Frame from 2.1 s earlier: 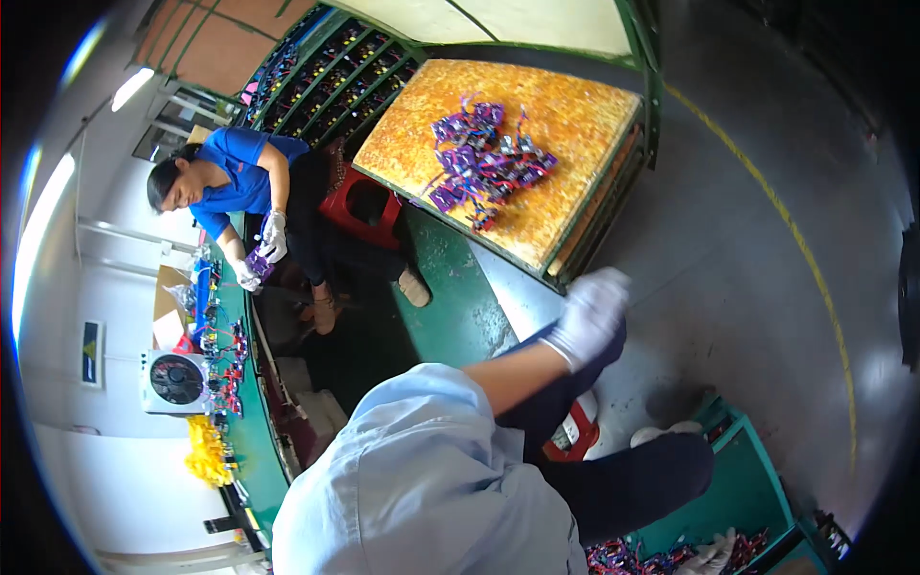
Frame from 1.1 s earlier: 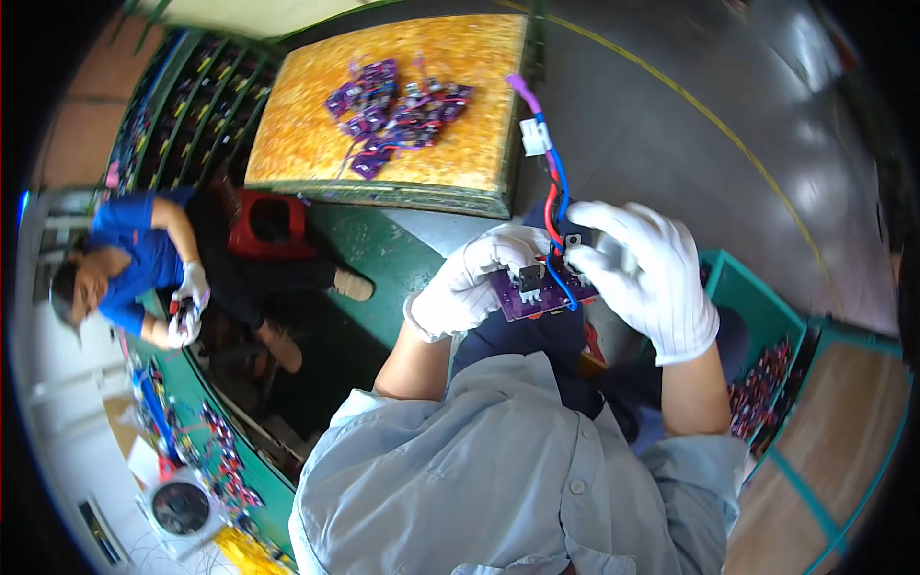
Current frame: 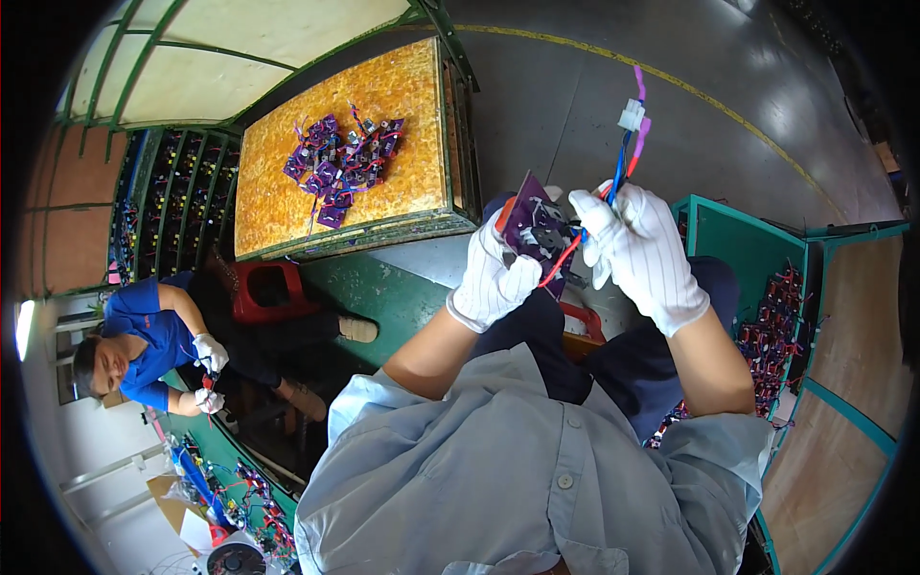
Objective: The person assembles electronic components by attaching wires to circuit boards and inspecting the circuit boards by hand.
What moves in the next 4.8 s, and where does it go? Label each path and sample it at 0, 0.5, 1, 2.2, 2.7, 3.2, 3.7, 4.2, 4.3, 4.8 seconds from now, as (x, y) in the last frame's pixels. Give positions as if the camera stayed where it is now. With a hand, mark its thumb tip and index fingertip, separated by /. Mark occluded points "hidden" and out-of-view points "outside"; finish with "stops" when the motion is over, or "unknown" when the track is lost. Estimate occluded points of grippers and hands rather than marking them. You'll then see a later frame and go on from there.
purple circuit board with wires: (540, 234) (567, 229) (539, 221) (591, 313) (558, 380) (555, 276) (600, 303) (653, 323) (654, 317) (608, 284)
flat metal strip tool: hidden hidden hidden (641, 221) (644, 232) (647, 243) (649, 252) (705, 331) (705, 330) (700, 311)
left hand: (546, 260)/(545, 191) (518, 212)/(557, 208) (521, 193)/(545, 192) (568, 233)/(600, 287) (559, 342)/(585, 325) (526, 222)/(556, 216) (572, 235)/(584, 271) (499, 281)/(536, 151) (560, 314)/(559, 187) (571, 250)/(606, 244)
right hand: (575, 197)/(579, 215) (586, 192)/(592, 207) (559, 231)/(573, 224) (657, 228)/(629, 217) (528, 287)/(514, 262) (542, 299)/(578, 219) (632, 289)/(613, 243) (661, 352)/(692, 245) (653, 348)/(691, 238) (613, 298)/(634, 250)

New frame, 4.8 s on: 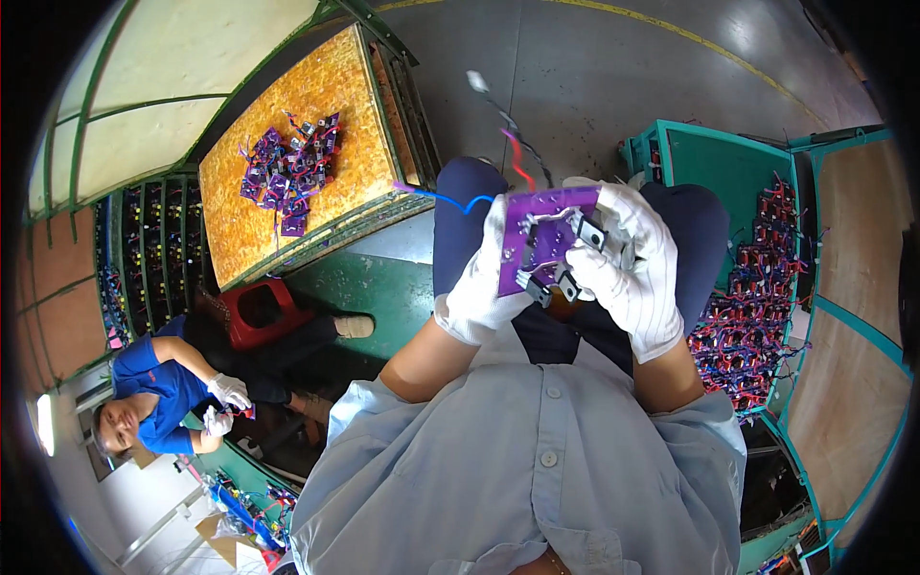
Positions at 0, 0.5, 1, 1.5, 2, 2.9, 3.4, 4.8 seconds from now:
purple circuit board with wires: (548, 240) (568, 238) (561, 236) (559, 198) (554, 198) (549, 203) (550, 212) (740, 261)
flat metal strip tool: (672, 250) (662, 231) (653, 213) hidden hidden hidden hidden (767, 269)
left hand: (508, 209)/(556, 193) (512, 217)/(511, 188) (503, 196)/(516, 217) (571, 240)/(521, 154) (543, 256)/(521, 181) (420, 199)/(508, 181) (490, 219)/(514, 189) (725, 273)/(715, 267)
right hand: (564, 253)/(580, 193) (577, 240)/(595, 203) (612, 206)/(600, 190) (555, 270)/(589, 188) (573, 265)/(596, 180) (660, 245)/(581, 191) (583, 269)/(585, 200) (756, 261)/(757, 247)

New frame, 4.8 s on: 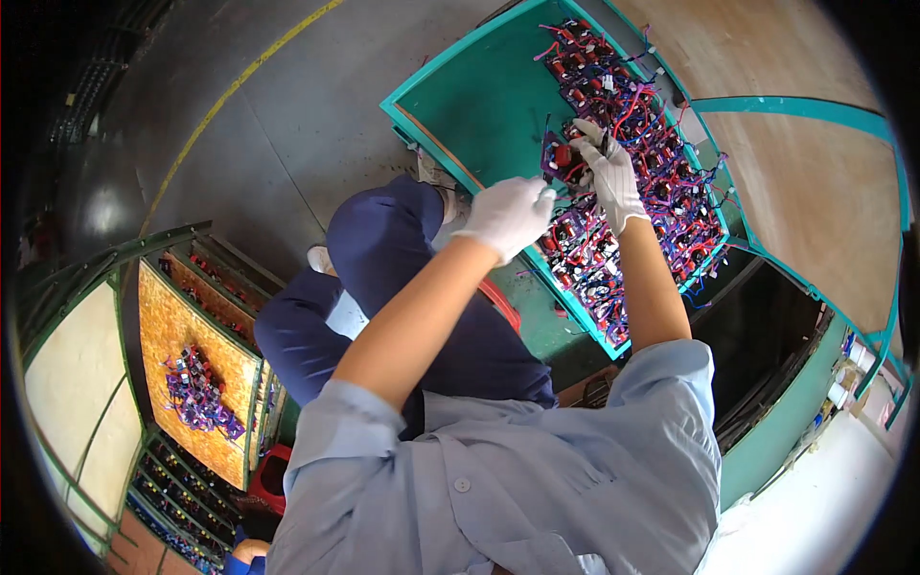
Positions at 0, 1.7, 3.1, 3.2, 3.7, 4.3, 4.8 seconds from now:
purple circuit board with wires: hidden hidden (267, 362) (259, 378) (298, 413) (302, 417) (316, 426)
flat metal strip tool: (604, 142) hidden (451, 259) (396, 286) (356, 434) (372, 450) (313, 385)
left hand: (549, 199)/(540, 195) (582, 239)/(576, 235) (242, 373)/(258, 366) (239, 394)/(257, 380) (259, 427)/(241, 413) (262, 425)/(254, 400) (314, 455)/(294, 438)
right hand: (583, 147)/(577, 129) (553, 214)/(546, 203) (412, 261)/(400, 248) (367, 297)/(357, 284) (284, 359)/(270, 385) (297, 372)/(290, 417) (306, 427)/(283, 370)

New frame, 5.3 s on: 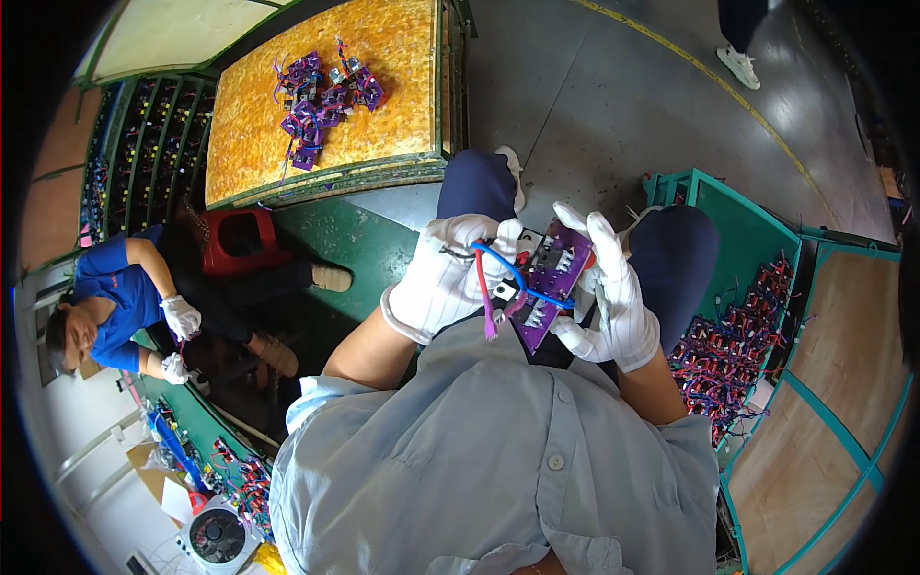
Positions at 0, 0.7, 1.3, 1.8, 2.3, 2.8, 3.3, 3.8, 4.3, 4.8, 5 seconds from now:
purple circuit board with wires: (548, 285) (536, 268) (548, 266) (542, 279) (571, 260) (572, 274) (616, 282) (599, 250) (565, 234) (560, 277) (558, 268)
flat metal strip tool: (585, 298) hidden hidden hidden (665, 263) (595, 247) hidden hidden hidden hidden hidden
left hand: (509, 230)/(494, 258) (510, 232)/(507, 232) (498, 188)/(504, 230) (542, 218)/(532, 220) (516, 188)/(551, 206) (556, 216)/(596, 246) (639, 220)/(654, 240) (588, 162)/(609, 203) (481, 159)/(551, 175) (508, 186)/(497, 143) (498, 170)/(513, 169)
right hand: (557, 318)/(583, 215) (576, 283)/(594, 224) (551, 279)/(542, 260) (553, 243)/(550, 244) (649, 247)/(640, 246) (625, 221)/(617, 230) (624, 207)/(624, 220) (638, 196)/(629, 166) (547, 254)/(596, 180) (602, 248)/(568, 222) (600, 241)/(569, 218)

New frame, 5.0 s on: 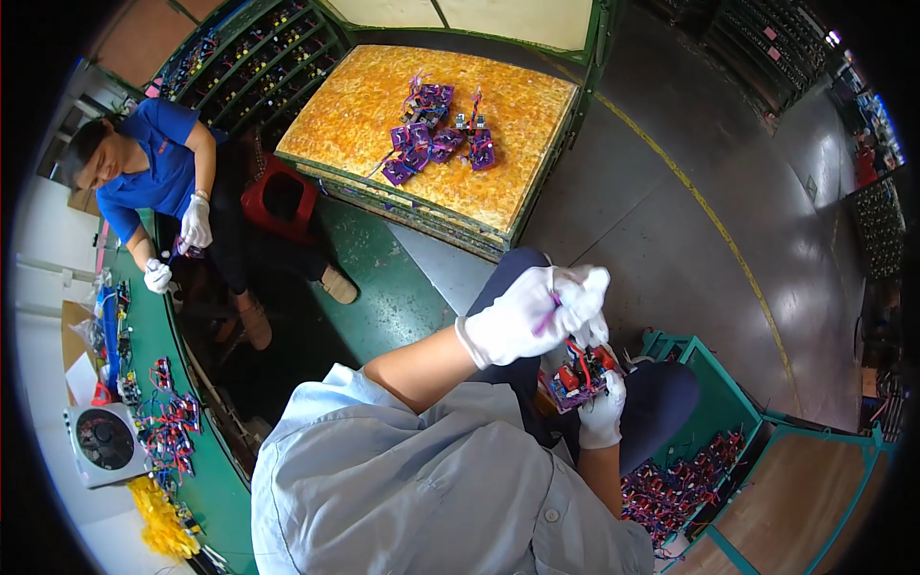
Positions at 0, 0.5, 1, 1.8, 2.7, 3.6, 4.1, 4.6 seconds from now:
purple circuit board with wires: (581, 374) (588, 380) (617, 364) (610, 348) (607, 348) (617, 323) (604, 320) (602, 319)
flat metal strip tool: hidden hidden (667, 380) hidden hidden (680, 373) (669, 354) (667, 358)
left hand: (591, 285)/(598, 288) (605, 332)/(615, 320) (588, 402)/(612, 302) (577, 328)/(579, 308) (580, 299)/(578, 320) (583, 313)/(598, 289) (571, 313)/(587, 283) (563, 307)/(586, 281)
right hand: (611, 366)/(593, 340) (617, 371)/(607, 340) (646, 388)/(646, 314) (599, 353)/(644, 321) (664, 351)/(652, 325) (649, 360)/(645, 323) (643, 337)/(636, 312) (639, 343)/(635, 303)

